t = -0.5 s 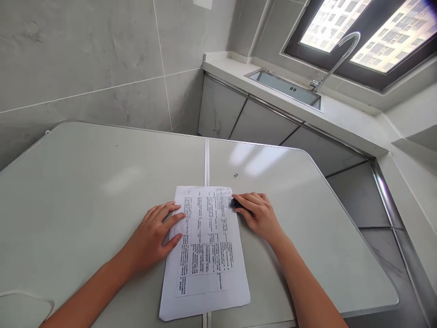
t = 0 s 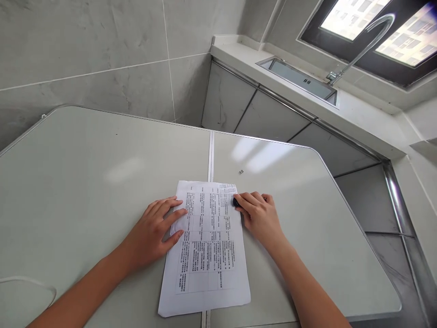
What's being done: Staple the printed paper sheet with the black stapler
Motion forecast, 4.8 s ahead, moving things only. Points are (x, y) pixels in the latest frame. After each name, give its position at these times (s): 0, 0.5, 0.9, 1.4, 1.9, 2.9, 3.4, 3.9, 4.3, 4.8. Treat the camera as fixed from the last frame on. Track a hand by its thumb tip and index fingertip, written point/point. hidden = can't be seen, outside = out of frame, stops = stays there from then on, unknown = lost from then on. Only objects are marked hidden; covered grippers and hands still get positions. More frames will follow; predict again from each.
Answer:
black stapler with orange button: (237, 202) (260, 193) (209, 212) (244, 215) (249, 222) (245, 220) (232, 222) (229, 225) (229, 232) (223, 243)
printed paper sheet: (206, 244) (206, 244) (206, 248) (248, 242) (247, 243) (244, 244) (232, 245) (225, 253) (226, 262) (222, 275)
left hand: (179, 229)/(188, 214) (179, 228)/(187, 213) (162, 210)/(167, 211) (124, 198)/(112, 214) (120, 195)/(115, 212) (113, 189)/(113, 211) (127, 196)/(121, 218) (150, 212)/(154, 223) (151, 217)/(153, 231) (161, 223)/(160, 233)
right hand: (241, 205)/(231, 198) (265, 198)/(261, 189) (212, 223)/(213, 218) (246, 229)/(246, 223) (274, 173)/(267, 183) (237, 188)/(234, 179) (226, 187)/(229, 171) (219, 192)/(220, 174) (218, 196)/(215, 178) (217, 200)/(207, 178)

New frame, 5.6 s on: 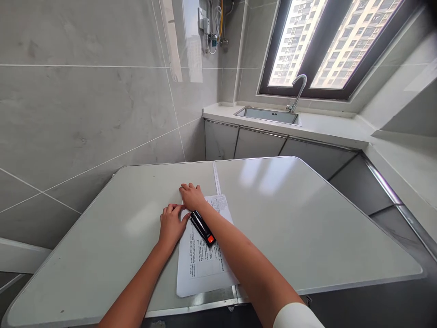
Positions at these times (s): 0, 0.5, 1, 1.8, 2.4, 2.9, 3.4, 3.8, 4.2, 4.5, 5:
black stapler with orange button: (203, 229) (201, 229) (201, 229) (201, 229) (201, 229) (216, 212) (220, 213) (219, 212) (218, 210) (222, 208) (212, 208)
printed paper sheet: (206, 246) (204, 243) (204, 243) (207, 241) (226, 236) stops
left hand: (187, 213)/(186, 209) (184, 213)/(181, 214) (184, 213)/(183, 213) (181, 210)/(182, 209) (209, 228)/(211, 209) (210, 225)/(211, 211) (209, 218)/(210, 210) (208, 217)/(206, 212) (208, 217)/(205, 212) (210, 220)/(202, 191) (198, 197)/(206, 196)
right hand: (184, 197)/(182, 192) (174, 198)/(170, 191) (206, 200)/(202, 198) (224, 220)/(223, 221) (234, 211)/(238, 212) (222, 212)/(214, 207) (226, 215)/(224, 208) (227, 212)/(231, 212) (224, 213)/(226, 206) (221, 212)/(217, 204) (221, 216)/(212, 214)

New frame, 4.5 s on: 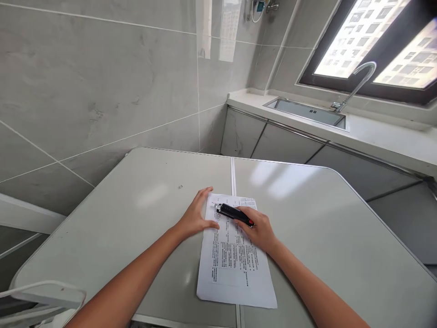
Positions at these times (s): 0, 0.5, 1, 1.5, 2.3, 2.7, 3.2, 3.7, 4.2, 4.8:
black stapler with orange button: (234, 214) (224, 214) (234, 221) (229, 223) stops
left hand: (220, 229)/(215, 192) (210, 198)/(220, 199) (203, 194)/(207, 191) (208, 201)/(213, 198) (206, 205)/(209, 198) (182, 191)/(187, 186) (187, 192)/(192, 191) (209, 198)/(208, 197) (216, 208)/(209, 201) (217, 208)/(215, 205)
right hand: (234, 221)/(231, 211) (234, 228)/(225, 224) (235, 224)/(233, 217) (238, 221)/(234, 215) (256, 206)/(249, 206) (270, 196)/(265, 198) (265, 198)/(260, 198) (235, 231)/(232, 223) stops

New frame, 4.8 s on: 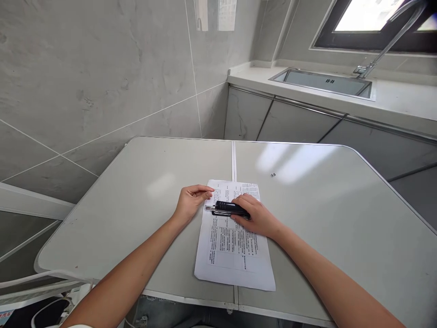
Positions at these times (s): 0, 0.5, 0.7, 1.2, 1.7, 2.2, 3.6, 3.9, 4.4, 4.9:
black stapler with orange button: (231, 210) (230, 208) (230, 208) (231, 207) (231, 208) (231, 207) (251, 190) (278, 179) (267, 190) (257, 188)
printed paper sheet: (234, 232) (234, 232) (234, 232) (234, 232) (234, 232) (234, 232) (234, 232) (232, 224) (227, 220) (225, 222)
left hand: (214, 193)/(213, 191) (215, 195)/(213, 189) (216, 203)/(215, 193) (216, 211)/(218, 202) (215, 211)/(216, 207) (215, 211)/(216, 207) (218, 205)/(222, 199) (218, 215)/(225, 199) (214, 213)/(222, 198) (214, 216)/(222, 200)
right hand: (235, 215)/(232, 209) (235, 213)/(231, 206) (234, 213)/(232, 206) (235, 213)/(232, 206) (235, 213)/(232, 206) (235, 214)/(232, 206) (252, 195)/(255, 188) (277, 182)/(279, 177) (266, 194)/(263, 183) (265, 191)/(252, 182)

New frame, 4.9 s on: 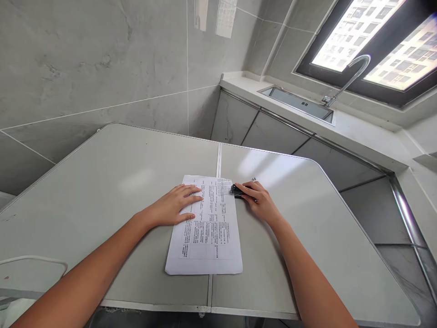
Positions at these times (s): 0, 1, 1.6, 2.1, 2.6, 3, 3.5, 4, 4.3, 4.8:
black stapler with orange button: (238, 190) (239, 192) (207, 203) (244, 213) (256, 219) (256, 219) (256, 219) (256, 219) (254, 221) (241, 233)
printed paper sheet: (206, 222) (206, 222) (205, 225) (246, 231) (255, 233) (255, 233) (255, 233) (255, 233) (254, 235) (240, 250)
left hand: (194, 216)/(204, 200) (193, 217)/(203, 201) (183, 182)/(185, 182) (173, 174)/(160, 186) (160, 166)/(162, 163) (138, 158)/(157, 150) (141, 159)/(154, 158) (147, 161)/(156, 161) (149, 161)/(157, 162) (151, 161)/(159, 164)
right hand: (246, 193)/(235, 184) (245, 194)/(234, 185) (210, 208)/(207, 194) (245, 219)/(240, 207) (275, 194)/(272, 193) (273, 186)/(273, 187) (270, 187)/(270, 188) (258, 190)/(253, 185) (239, 201)/(229, 190) (221, 213)/(210, 203)

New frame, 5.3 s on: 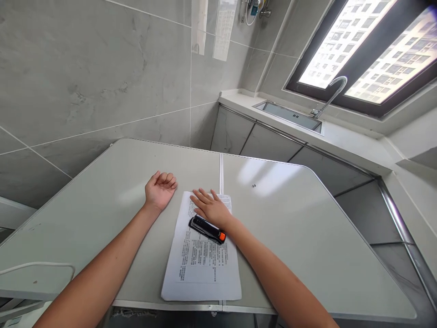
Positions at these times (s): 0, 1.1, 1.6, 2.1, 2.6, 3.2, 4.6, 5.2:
black stapler with orange button: (208, 230) (188, 228) stops
printed paper sheet: (203, 245) (185, 244) (185, 244) (185, 244) (185, 244) (185, 244) (186, 244) (208, 238)
small strip of staples: (254, 185) (245, 183) (191, 173) stops
left hand: (162, 171)/(160, 184) (157, 171)/(152, 185) (158, 171)/(152, 186) (158, 171)/(152, 186) (161, 172)/(154, 185) (190, 190)/(191, 191) (186, 186)/(187, 186) (191, 191)/(194, 192)
right hand: (195, 210)/(189, 198) (245, 183)/(242, 181) (192, 177)/(187, 174) (242, 183)/(239, 182) (256, 189)/(252, 190) (255, 190)/(250, 190) (216, 218)/(229, 218) (233, 215)/(245, 215)

